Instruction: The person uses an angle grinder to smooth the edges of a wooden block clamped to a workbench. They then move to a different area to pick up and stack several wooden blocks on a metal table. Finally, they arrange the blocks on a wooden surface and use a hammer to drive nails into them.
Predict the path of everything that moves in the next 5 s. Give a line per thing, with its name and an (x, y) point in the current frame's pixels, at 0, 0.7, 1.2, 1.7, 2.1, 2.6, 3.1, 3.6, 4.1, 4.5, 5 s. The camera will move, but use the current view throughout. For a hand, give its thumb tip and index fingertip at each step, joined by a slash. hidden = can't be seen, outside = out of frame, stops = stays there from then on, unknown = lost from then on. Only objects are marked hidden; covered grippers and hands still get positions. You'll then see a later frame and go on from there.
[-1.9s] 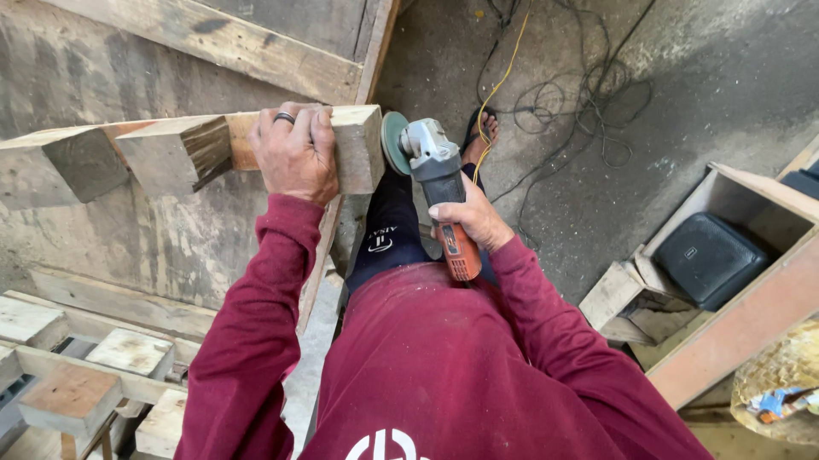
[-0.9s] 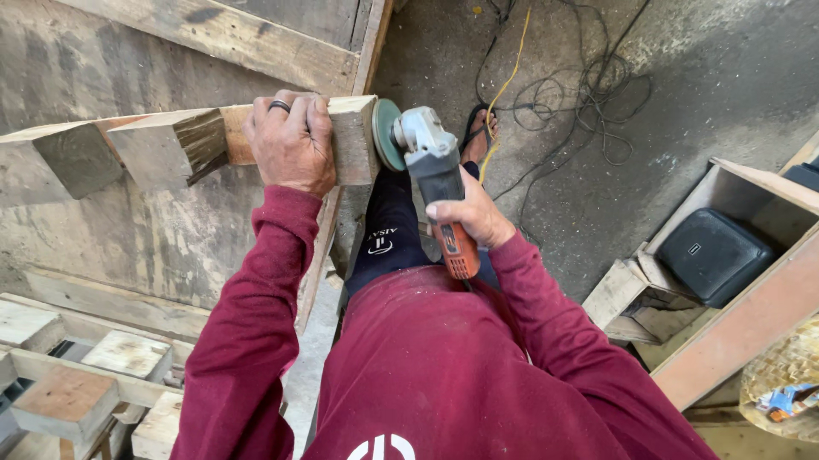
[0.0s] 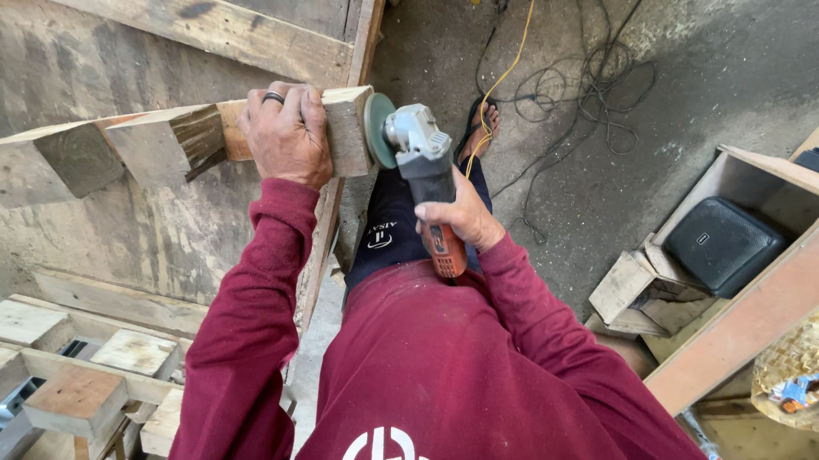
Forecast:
angle grinder: (426, 179) (428, 167) (432, 160) (437, 194) (433, 207) (437, 199) (433, 200) (437, 201) (447, 188) (435, 184) (433, 205)
right hand: (425, 212)/(421, 172) (426, 197)/(423, 166) (429, 185)/(425, 157) (430, 220)/(427, 184) (426, 237)/(424, 193) (429, 222)/(428, 184) (426, 233)/(423, 187) (428, 226)/(425, 191) (443, 211)/(438, 181) (433, 210)/(429, 178) (425, 231)/(423, 196)

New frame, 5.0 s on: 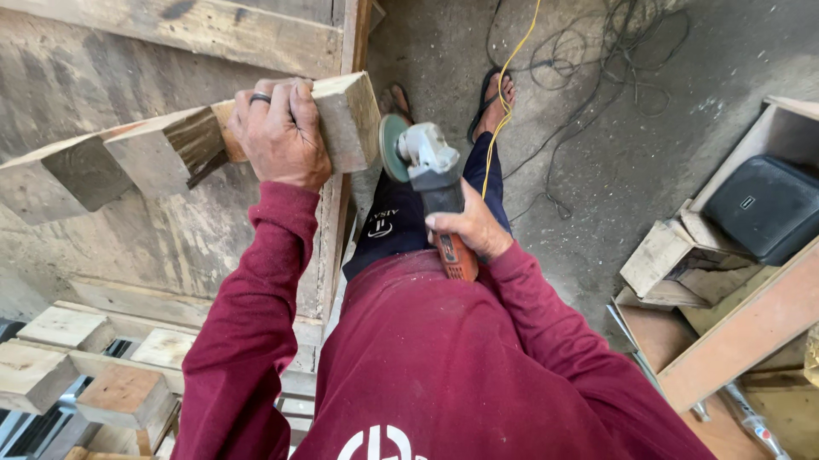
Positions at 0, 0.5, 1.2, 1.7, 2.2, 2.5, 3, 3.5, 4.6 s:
angle grinder: (439, 193) (440, 200) (431, 141) (491, 140) (719, 57) outside outside hidden hidden
left hand: (304, 87)/(306, 90) (300, 89)/(306, 93) (301, 84)/(306, 86) (364, 135)/(346, 116) (551, 184)/(530, 137) (611, 198)/(603, 140) unknown
right hand: (432, 222)/(429, 184) (432, 229)/(430, 185) (438, 182)/(427, 140) (482, 162)/(483, 133) (639, 25)/(597, 26) (723, 21)/(669, 16) outside outside outside

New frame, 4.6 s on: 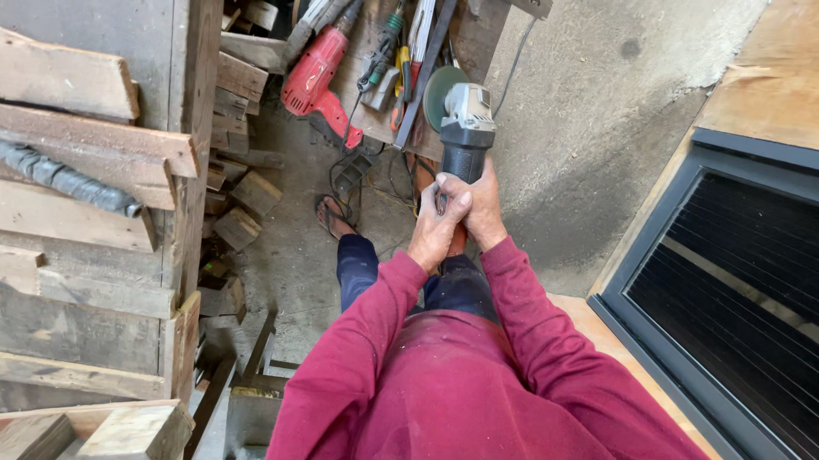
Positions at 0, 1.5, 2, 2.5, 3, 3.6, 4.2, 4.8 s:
angle grinder: (461, 160) (483, 57) (482, 54) (478, 50) (450, 47) (280, 276) hidden hidden
reddish plank with three wooden blocks: (38, 437) (38, 437) (38, 437) (38, 437) (38, 437) (38, 437) (33, 428) (149, 433)
left hand: (464, 196)/(444, 179) (488, 98)/(483, 87) (486, 97)/(479, 86) (488, 87)/(476, 81) (470, 103)/(437, 88) (251, 306)/(218, 298) (140, 457)/(166, 429) outside
right hand: (442, 175)/(461, 156) (454, 113)/(469, 101) (452, 107)/(468, 94) (450, 108)/(465, 96) (448, 107)/(456, 89) (244, 282)/(224, 258) outside outside/(123, 459)

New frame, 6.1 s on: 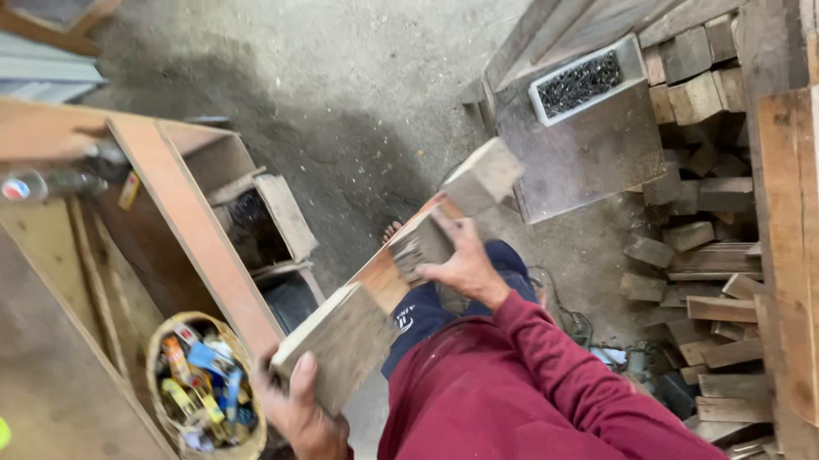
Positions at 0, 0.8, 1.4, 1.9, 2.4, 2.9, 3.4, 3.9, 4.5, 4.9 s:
reddish plank with three wooden blocks: (420, 249) outside outside outside outside outside outside stops
left hand: (307, 369)/(280, 351) outside outside outside outside outside outside outside outside outside
right hand: (422, 276)/(433, 212) outside outside outside outside outside outside outside outside outside

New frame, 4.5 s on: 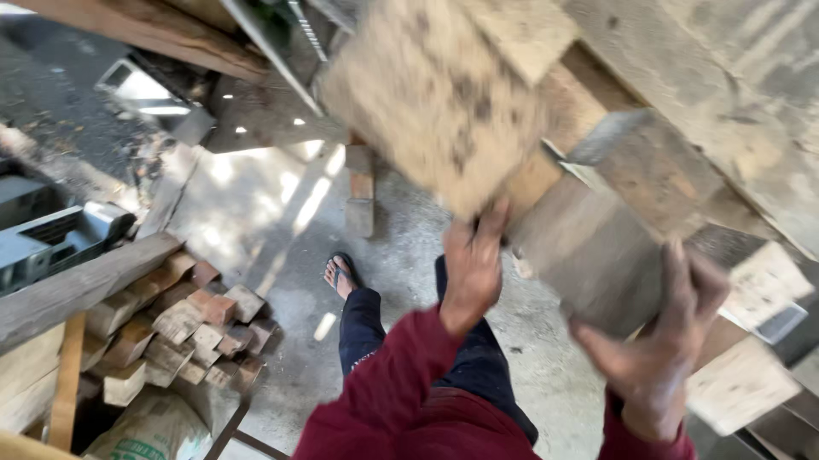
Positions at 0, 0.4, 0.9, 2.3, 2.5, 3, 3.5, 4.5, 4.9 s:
pale plank with three wooden blocks: (589, 253) (353, 272) (342, 170) (350, 161) (350, 161) (350, 161) hidden hidden hidden
plank with three wooden blocks, one whitish: (653, 172) (653, 172) (653, 172) (653, 172) (628, 152) (450, 291) (334, 212) (348, 173) (345, 177)
pair of wooden blocks: (511, 171) (511, 171) (511, 171) (511, 171) (511, 171) (511, 171) (511, 171) (511, 171) (499, 186)
left hand: (496, 216)/(502, 204) (325, 259)/(329, 250) (331, 184)/(332, 175) (571, 195)/(563, 137) (582, 193)/(571, 141) (463, 312)/(447, 259) (344, 213)/(335, 196) (369, 180)/(337, 165) (475, 194)/(486, 202)
right hand: (565, 318)/(668, 250) (348, 310)/(376, 265) (346, 184)/(362, 168) (577, 199)/(668, 167) (588, 213)/(669, 134) (477, 337)/(514, 296) (326, 242)/(364, 206) (464, 232)/(465, 228) (539, 214)/(545, 219)

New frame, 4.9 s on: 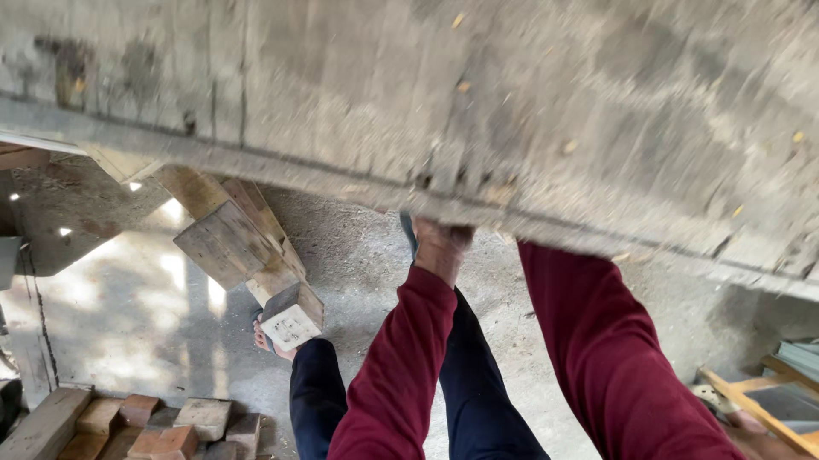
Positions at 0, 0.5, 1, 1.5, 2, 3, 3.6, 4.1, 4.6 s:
pair of wooden blocks: (434, 180) (427, 224) (418, 275) outside outside hidden hidden hidden hidden
left hand: (416, 194)/(437, 191) (410, 216)/(426, 194) (364, 325)/(373, 301) outside/(398, 414) (712, 77)/(384, 55) unknown
right hand: (512, 168)/(522, 170) (492, 161)/(513, 150) (458, 221)/(500, 194) outside outside outside (468, 191)/(478, 172) (508, 149)/(514, 141) (512, 170)/(518, 162)

